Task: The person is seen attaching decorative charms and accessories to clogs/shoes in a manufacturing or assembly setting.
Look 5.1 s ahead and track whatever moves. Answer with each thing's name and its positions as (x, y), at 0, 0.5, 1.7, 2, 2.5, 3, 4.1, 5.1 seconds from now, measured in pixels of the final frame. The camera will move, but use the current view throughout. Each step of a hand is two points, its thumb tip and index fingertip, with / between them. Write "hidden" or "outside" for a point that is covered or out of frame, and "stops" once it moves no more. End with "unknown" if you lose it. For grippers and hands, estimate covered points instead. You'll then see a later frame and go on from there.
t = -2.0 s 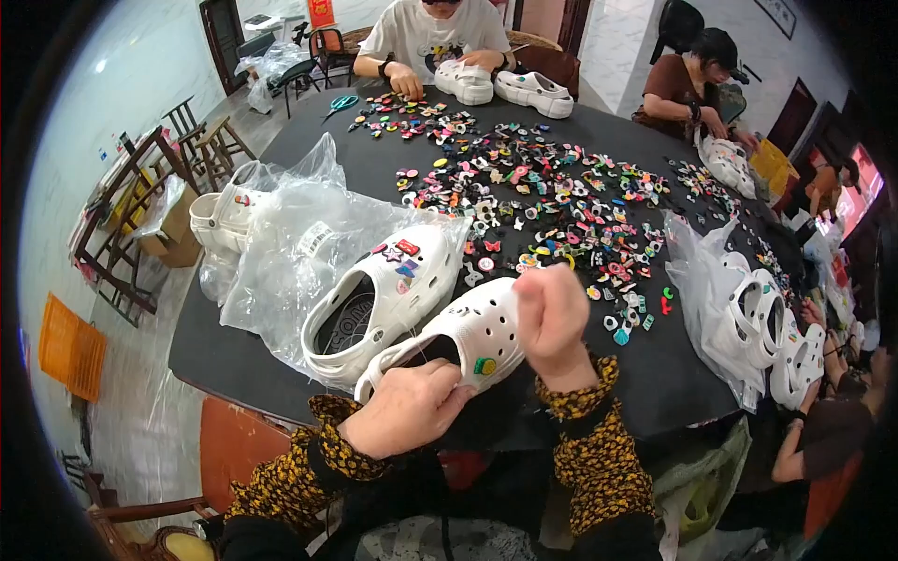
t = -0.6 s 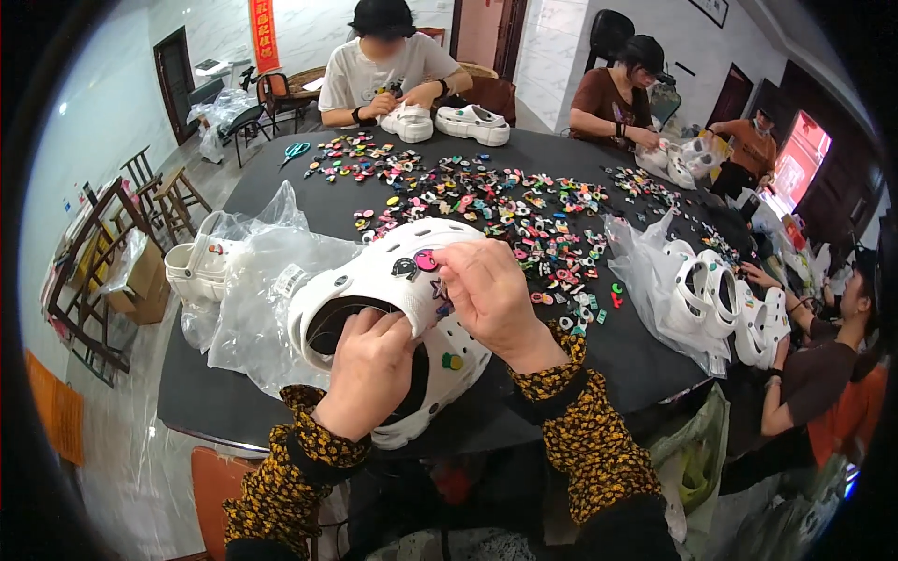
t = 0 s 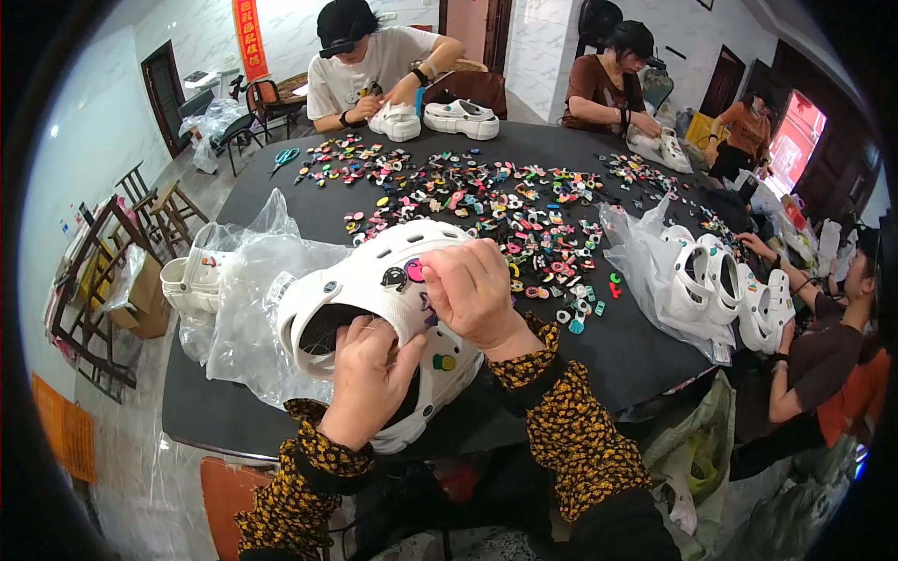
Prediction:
round pink charm: (415, 269) (417, 276) (392, 267) (411, 267) (412, 269) hidden hidden hidden
left hand: (419, 342)/(408, 328) (420, 331)/(417, 339) (398, 322)/(409, 314) (398, 329)/(411, 320) (405, 323)/(418, 318) (437, 341)/(427, 345) (429, 336)/(427, 335) (370, 298)/(394, 299)
right hand: (428, 266)/(428, 260) (423, 274)/(428, 272) (414, 298)/(409, 273) (394, 299)/(389, 282) (420, 293)/(415, 280) (410, 261)/(417, 254) (406, 273)/(440, 286) (436, 283)/(427, 254)

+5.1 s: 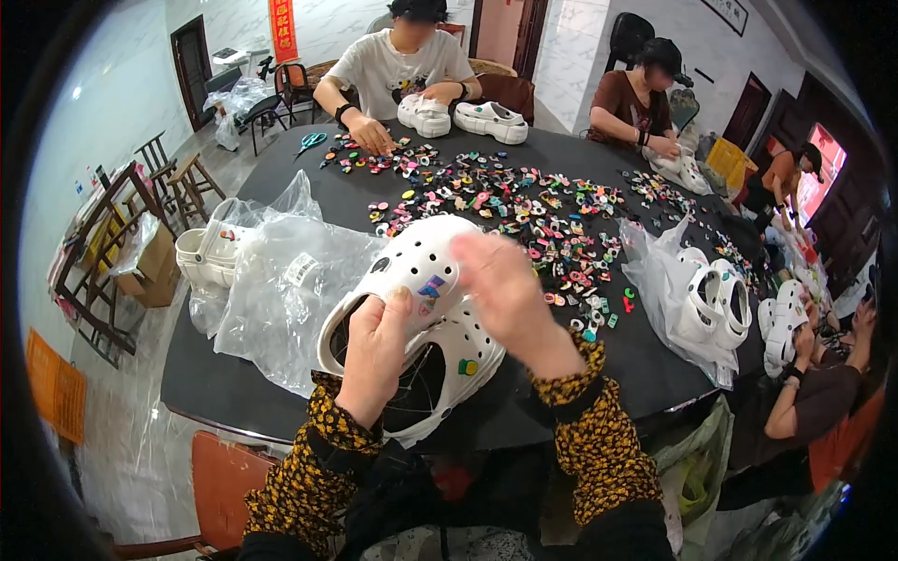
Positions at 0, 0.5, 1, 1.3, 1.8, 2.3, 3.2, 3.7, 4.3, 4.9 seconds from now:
white clog with assorted charms: (400, 288) (414, 276) (421, 280) (417, 282) (399, 283) (377, 295) stops
white clog with pineapple charm: (449, 367) (449, 367) (449, 367) (449, 367) (449, 367) (449, 367) (466, 342) (457, 346) (471, 351) (459, 345)
purple and blue charm: hidden hidden hidden hidden hidden hidden hidden (521, 312) (523, 305) (481, 323)
left hand: (398, 285)/(420, 289) (401, 292)/(420, 302) (394, 294)/(416, 306) (399, 292)/(424, 299) (386, 275)/(405, 278) (351, 299)/(348, 287) (441, 384)/(425, 358) (448, 349)/(434, 340) (464, 382)/(455, 368) (454, 364)/(451, 349)
right hand: (465, 277)/(460, 247) (416, 295)/(434, 293) (406, 296)/(440, 304) (413, 299)/(450, 310) (521, 235)/(535, 265) (533, 248)/(532, 281) (525, 273)/(529, 295) (528, 318)/(533, 311) (533, 303)/(529, 296) (494, 324)/(489, 312)

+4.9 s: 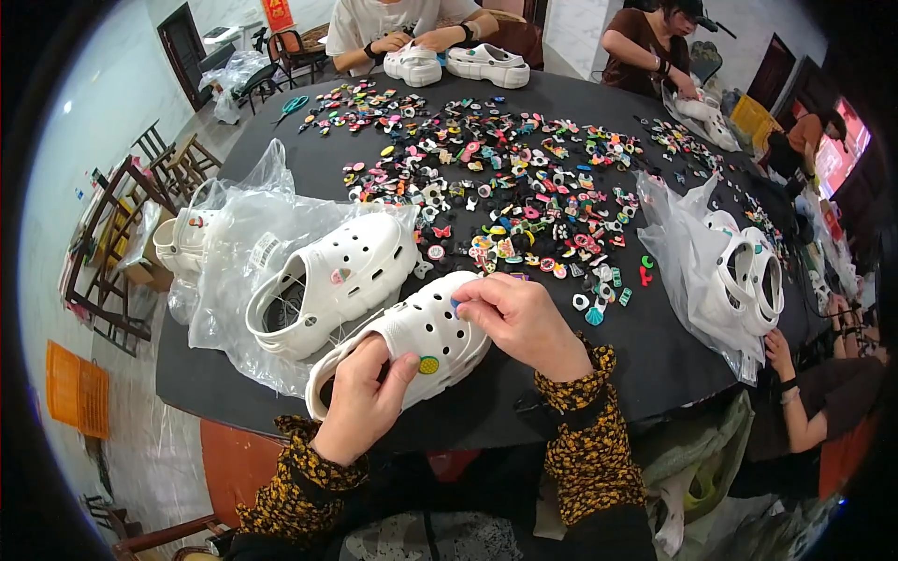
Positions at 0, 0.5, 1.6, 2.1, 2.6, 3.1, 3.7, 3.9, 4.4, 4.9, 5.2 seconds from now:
white clog with pineapple charm: (407, 344) (406, 344) (404, 340) (405, 341) (407, 345) (397, 365) stops
purple and blue charm: (455, 303) (457, 299) (438, 309) (437, 312) (446, 312) (442, 339) stops
small red and white charm: hidden hidden hidden hidden hidden hidden (538, 255) (526, 254) (400, 232) (380, 244) (379, 245)
left hand: (414, 359)/(412, 339) (412, 357)/(410, 340) (416, 349)/(408, 347) (417, 353)/(393, 365) (418, 353)/(397, 362) (397, 361)/(375, 367) (328, 258)/(321, 259) (326, 249)/(313, 258) (336, 297)/(328, 302) (356, 322)/(346, 319) (360, 334)/(346, 322)
right hand: (465, 308)/(459, 293) (471, 302)/(463, 290) (463, 339)/(452, 315) (463, 345)/(452, 319) (528, 263)/(515, 252) (548, 264)/(548, 262) (542, 258)/(543, 255) (528, 254)/(531, 250) (406, 235)/(414, 233) (386, 245)/(389, 243) (386, 248)/(388, 243)

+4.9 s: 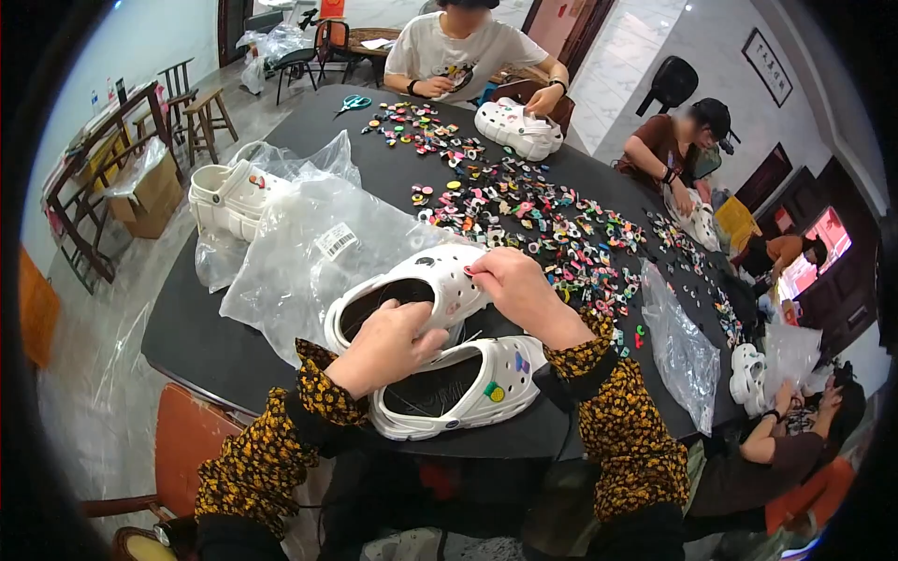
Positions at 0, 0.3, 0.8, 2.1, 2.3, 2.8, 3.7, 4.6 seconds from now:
white clog with assorted charms: (418, 295) (414, 296) (414, 299) (426, 282) (435, 282) (432, 277) (315, 213) hidden
white clog with pineapple charm: (463, 386) (463, 386) (463, 386) (463, 386) (463, 386) (470, 351) (339, 262) (600, 273)
empty clear plastic bag: (316, 259) (316, 259) (316, 259) (316, 259) (316, 259) (316, 259) (400, 300) (710, 316)
purple and blue charm: (522, 363) (522, 363) (522, 363) (522, 363) (522, 363) (512, 324) hidden hidden
small red and white charm: (469, 271) (467, 271) (465, 274) (442, 253) (449, 252) (441, 254) hidden hidden
left hand: (436, 333)/(422, 329) (439, 345)/(424, 332) (430, 339)/(424, 332) (404, 318)/(398, 290) (398, 337)/(395, 290) (393, 324)/(382, 313) (272, 259)/(285, 258) (454, 206)/(470, 197)
right hand: (477, 274)/(476, 272) (475, 276)/(475, 272) (484, 293)/(465, 278) (516, 329)/(511, 310) (537, 341)/(534, 324) (526, 330)/(518, 308) (431, 302)/(441, 303) (730, 320)/(726, 315)

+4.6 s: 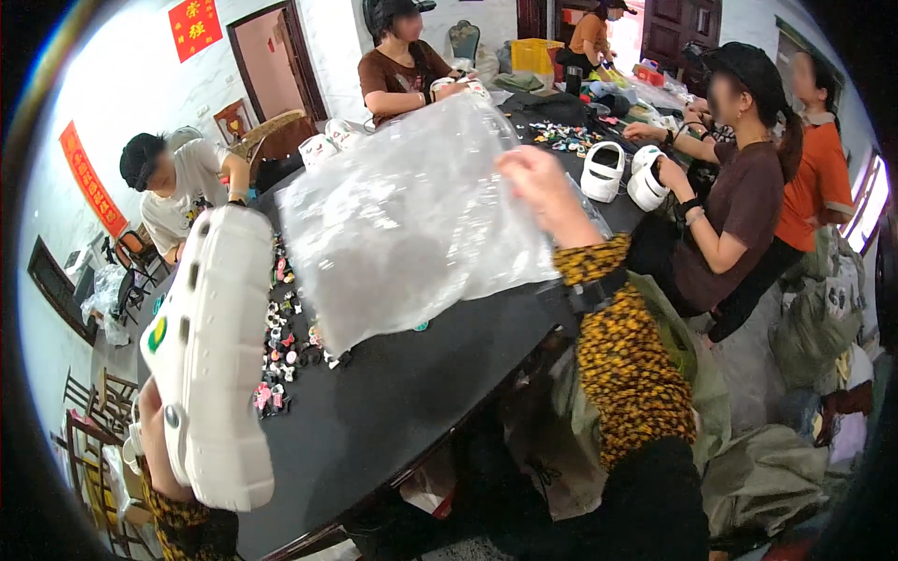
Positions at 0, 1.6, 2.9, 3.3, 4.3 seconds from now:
white clog with assorted charms: hidden (494, 216) (456, 263) stops
white clog with pineapple charm: (210, 353) (519, 201) stops
empty clear plastic bag: (407, 217) (556, 224) (556, 224) (556, 224) hidden
bagged pair of white clogs: hidden hidden (655, 402) (653, 407) (673, 387)
left hand: (159, 386)/(174, 360) (506, 218)/(506, 202) unknown
right hand: (497, 164)/(494, 164) (642, 283)/(636, 267) (647, 412)/(654, 393) (653, 433)/(667, 409) (684, 404)/(688, 403)

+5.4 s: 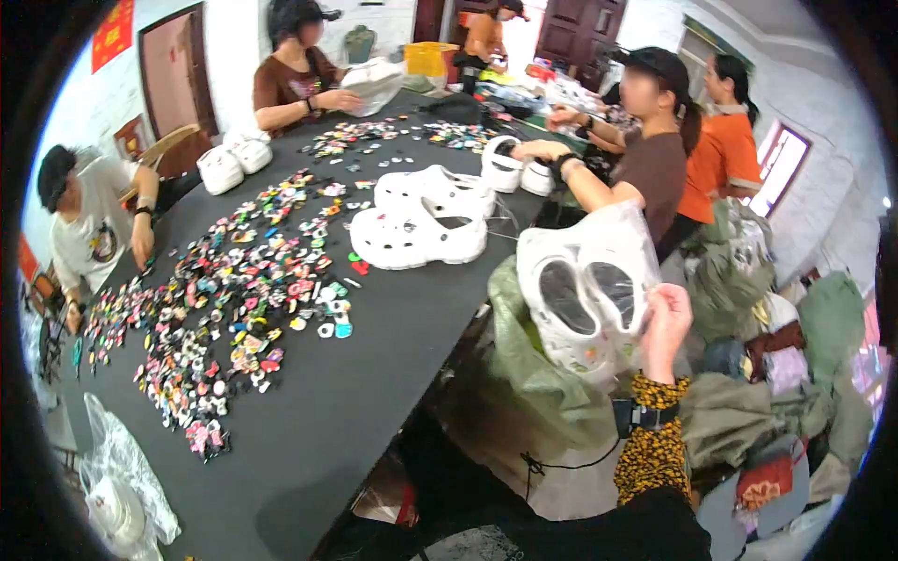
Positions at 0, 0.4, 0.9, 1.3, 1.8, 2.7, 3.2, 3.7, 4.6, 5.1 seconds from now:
bagged pair of white clogs: (586, 292) (524, 248) (215, 464) (187, 486) (139, 500) (160, 464) (153, 465) (162, 465) (169, 452) (169, 457)
left hand: outside/(281, 538) outside (244, 504)/(161, 454) (225, 513)/(202, 491) (295, 499)/(318, 475) (257, 513)/(234, 507) (258, 528)/(242, 529) unknown
right hand: (658, 293)/(662, 290) (635, 216)/(637, 216) (264, 343)/(263, 340) (157, 390)/(153, 396) (154, 479)/(141, 484) (234, 464)/(193, 445) (215, 485)/(192, 458) (231, 478)/(223, 461) (227, 457)/(226, 441) (226, 459)/(226, 441)

